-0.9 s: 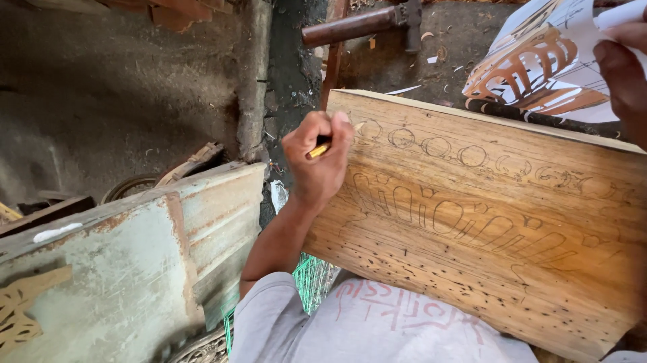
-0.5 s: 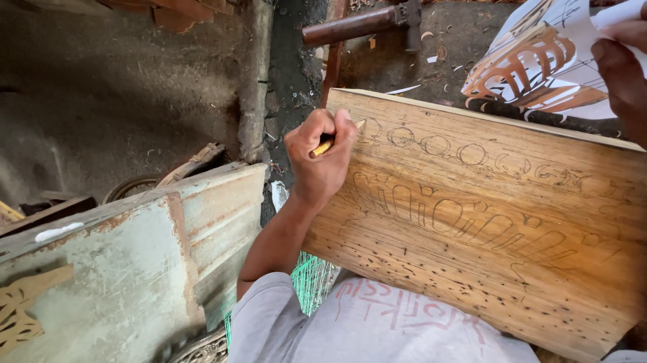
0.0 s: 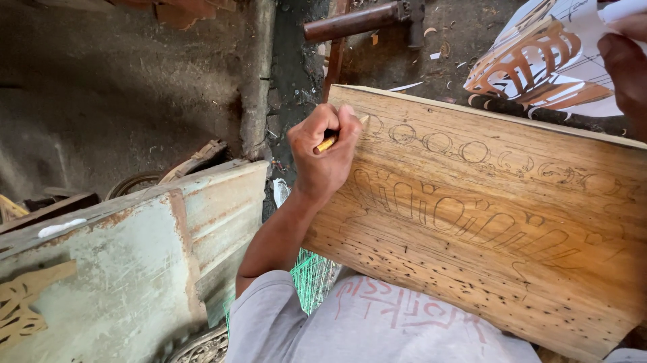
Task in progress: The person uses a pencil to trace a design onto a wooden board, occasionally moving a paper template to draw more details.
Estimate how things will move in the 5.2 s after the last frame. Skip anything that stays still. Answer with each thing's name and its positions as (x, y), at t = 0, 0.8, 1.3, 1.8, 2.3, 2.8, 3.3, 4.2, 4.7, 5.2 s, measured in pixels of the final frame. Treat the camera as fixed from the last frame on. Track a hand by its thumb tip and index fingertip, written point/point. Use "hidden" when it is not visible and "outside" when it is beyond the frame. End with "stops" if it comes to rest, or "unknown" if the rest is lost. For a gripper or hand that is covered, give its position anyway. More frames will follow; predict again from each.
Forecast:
yellow pencil: (337, 137) (341, 135) (340, 134) (337, 143) (327, 142) (337, 136) (337, 136) (335, 142) (334, 147) (335, 152)
white paper template with cut-outs: (554, 58) (555, 59) (551, 55) (559, 50) stops
left hand: (353, 109)/(338, 137) (358, 108)/(343, 137) (357, 112)/(343, 142) (357, 118)/(338, 146) (340, 113)/(331, 139) (350, 107)/(342, 137) (349, 110)/(337, 140) (351, 118)/(336, 146) (354, 120)/(338, 148) (354, 129)/(334, 155)
right hand: (610, 46)/(606, 40) (614, 48)/(609, 38) (610, 45)/(606, 37) (637, 36)/outside (605, 66)/(606, 56) (630, 46)/(630, 37) (633, 49)/(633, 36) (633, 55)/(633, 40) stops

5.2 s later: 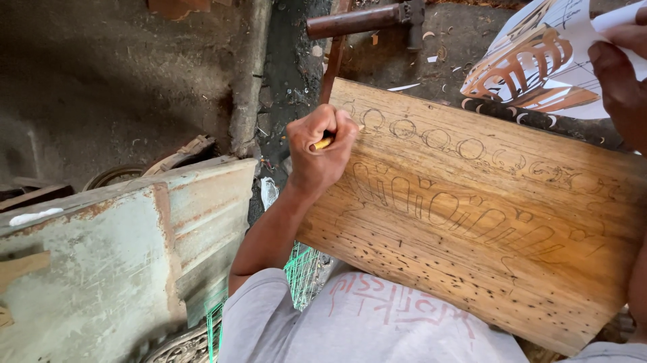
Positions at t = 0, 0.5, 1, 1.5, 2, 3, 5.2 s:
yellow pencil: (334, 140) (338, 141) (334, 142) (346, 124) (352, 128) (347, 135) (356, 116)
left hand: (353, 119)/(332, 143) (359, 120)/(338, 141) (356, 122)/(334, 143) (363, 95)/(343, 124) (371, 105)/(349, 131) (372, 117)/(346, 138) (372, 85)/(357, 114)
right hand: (609, 72)/(609, 59) (611, 70)/(604, 62) (603, 63)/(605, 49) (608, 57)/(615, 48) (597, 67)/(599, 62) (604, 54)/(602, 52) unknown

